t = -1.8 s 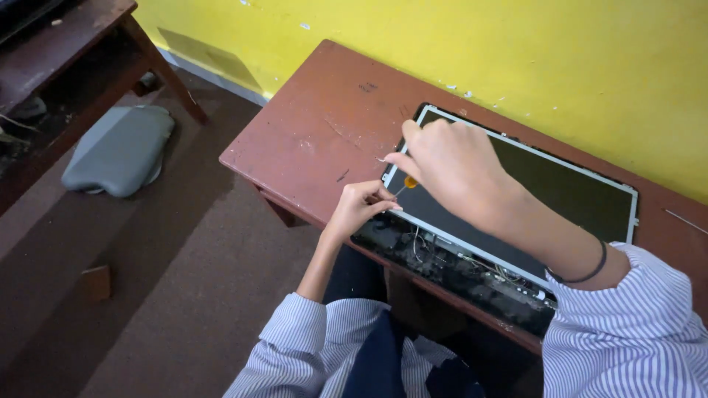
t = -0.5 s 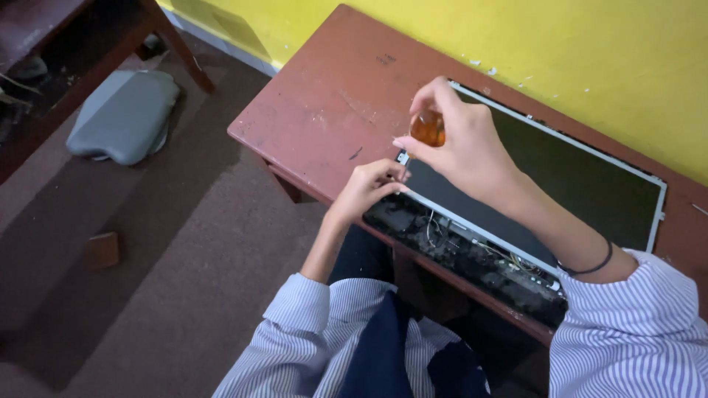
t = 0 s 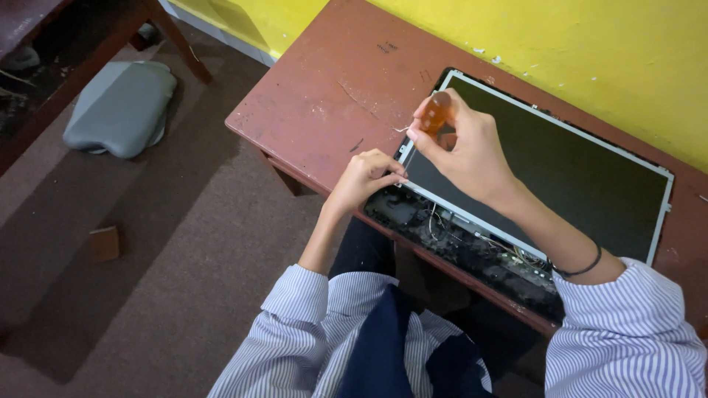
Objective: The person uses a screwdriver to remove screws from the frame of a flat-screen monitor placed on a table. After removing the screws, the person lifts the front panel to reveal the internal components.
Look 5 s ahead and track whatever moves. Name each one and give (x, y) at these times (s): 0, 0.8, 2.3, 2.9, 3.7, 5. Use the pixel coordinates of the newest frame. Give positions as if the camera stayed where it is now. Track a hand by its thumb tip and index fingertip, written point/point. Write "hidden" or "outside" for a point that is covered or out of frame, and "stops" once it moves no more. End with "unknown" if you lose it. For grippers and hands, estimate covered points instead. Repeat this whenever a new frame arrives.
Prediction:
long orange-handled screwdriver: (425, 128) (468, 184) hidden (557, 95) (555, 44) outside
left hand: (406, 181)/(406, 175) (398, 208)/(393, 206) (359, 158)/(360, 154) (355, 66)/(352, 63) (371, 46)/(375, 40) (361, 43)/(352, 19)
right hand: (413, 132)/(421, 118) (416, 168)/(425, 162) unknown

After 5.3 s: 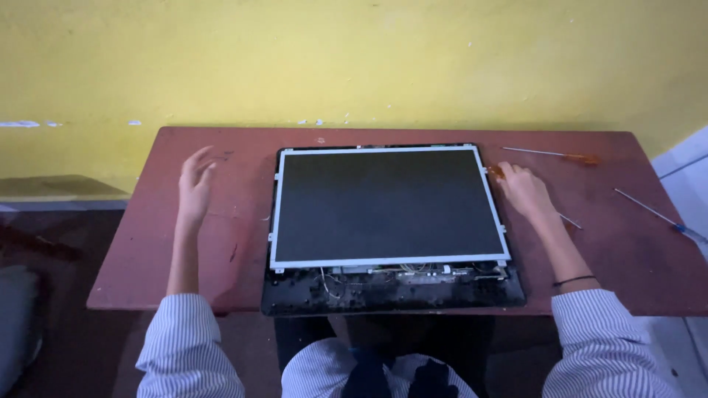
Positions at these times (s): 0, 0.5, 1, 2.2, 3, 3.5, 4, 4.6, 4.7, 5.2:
long orange-handled screwdriver: (531, 197) (535, 215) stops
silver-framed LCD panel: (385, 206) (385, 206) (385, 206) (381, 172) (390, 130) (395, 117) (406, 134) (420, 141) stops
thin pale backlight cable: hidden hidden hidden (488, 216) (497, 175) (512, 170) (467, 221) (486, 253) stops
left hand: (212, 167)/(208, 148) (335, 248)/(344, 236) (365, 275)/(371, 241) (344, 194)/(364, 190) (353, 126)/(345, 120) (352, 121)/(348, 115) (361, 126)/(358, 118) (371, 140)/(367, 131) (370, 143)/(364, 136) (368, 146)/(361, 138)
right hand: (498, 181)/(500, 166) (487, 225)/(487, 207) (412, 283)/(401, 243) (519, 190)/(497, 179) (534, 128)/(549, 138) (558, 124)/(554, 136) (449, 179)/(461, 192) (356, 150)/(348, 164) (358, 150)/(352, 161) (354, 152)/(354, 160)

